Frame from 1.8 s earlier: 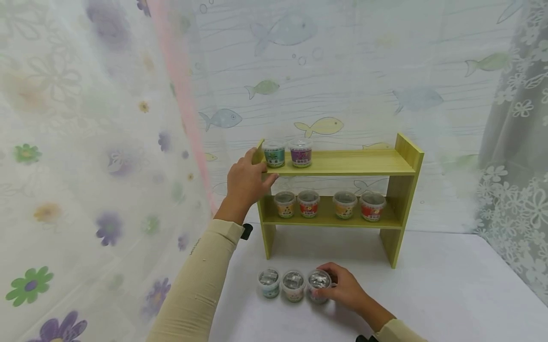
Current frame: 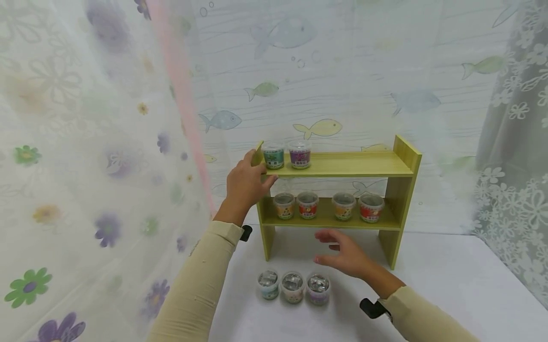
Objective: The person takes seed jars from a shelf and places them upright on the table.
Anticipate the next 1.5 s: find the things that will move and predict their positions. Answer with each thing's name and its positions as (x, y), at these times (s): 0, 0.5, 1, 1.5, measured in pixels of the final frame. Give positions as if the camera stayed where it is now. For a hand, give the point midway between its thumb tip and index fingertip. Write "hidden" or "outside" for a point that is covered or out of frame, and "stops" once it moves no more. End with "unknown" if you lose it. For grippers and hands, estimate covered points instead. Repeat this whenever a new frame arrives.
right hand: (311, 247) (307, 217) (308, 167) (303, 147)

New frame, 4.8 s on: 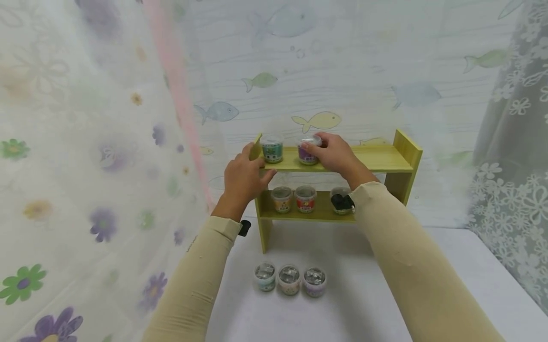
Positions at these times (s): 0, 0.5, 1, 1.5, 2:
purple-label seed jar: hidden (313, 154) (320, 156) (333, 161) (341, 172)

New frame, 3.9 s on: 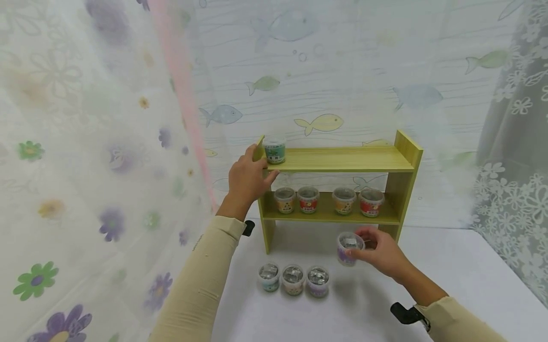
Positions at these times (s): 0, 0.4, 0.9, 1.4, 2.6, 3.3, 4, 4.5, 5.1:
purple-label seed jar: (349, 248) (347, 261) (346, 277) (344, 283) stops
left hand: (270, 170) (270, 169) (270, 169) (270, 169) (270, 169) (270, 171) (256, 150) (255, 152) (254, 155)
right hand: (347, 243) (345, 257) (343, 271) (341, 279) (337, 273) (325, 235) (306, 178) (292, 159) (278, 141)

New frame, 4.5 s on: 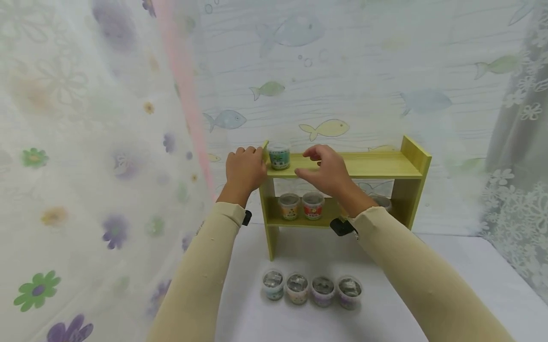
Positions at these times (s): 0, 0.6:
right hand: (298, 164) (283, 146)

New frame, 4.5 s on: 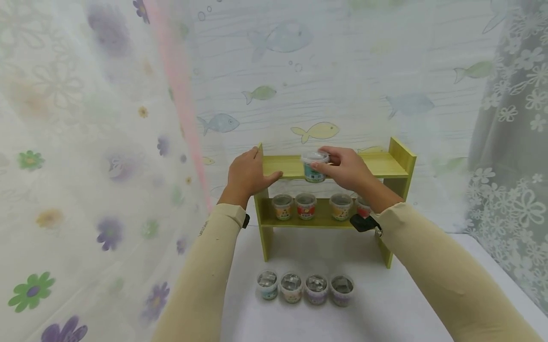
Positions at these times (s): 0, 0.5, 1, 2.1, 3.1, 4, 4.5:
teal-label seed jar: (314, 167) (328, 176) (343, 201) (364, 246) (369, 273) (368, 286) (367, 287)
right hand: (312, 156) (326, 168) (341, 192) (362, 239) (365, 266) (364, 280) (364, 275)

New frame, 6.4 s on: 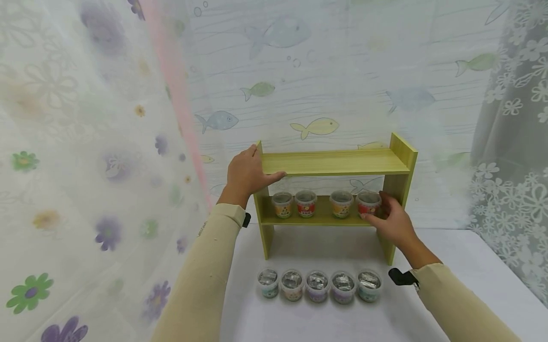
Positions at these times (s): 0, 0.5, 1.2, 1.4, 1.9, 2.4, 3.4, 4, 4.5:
red-label seed jar: (368, 205) (368, 205) (368, 207) (368, 208) (368, 210) (367, 211) (364, 219) (342, 231) (325, 245)
right hand: (369, 203) (367, 197) (366, 201) (366, 202) (365, 203) (365, 206) (359, 212) (336, 228) (319, 242)

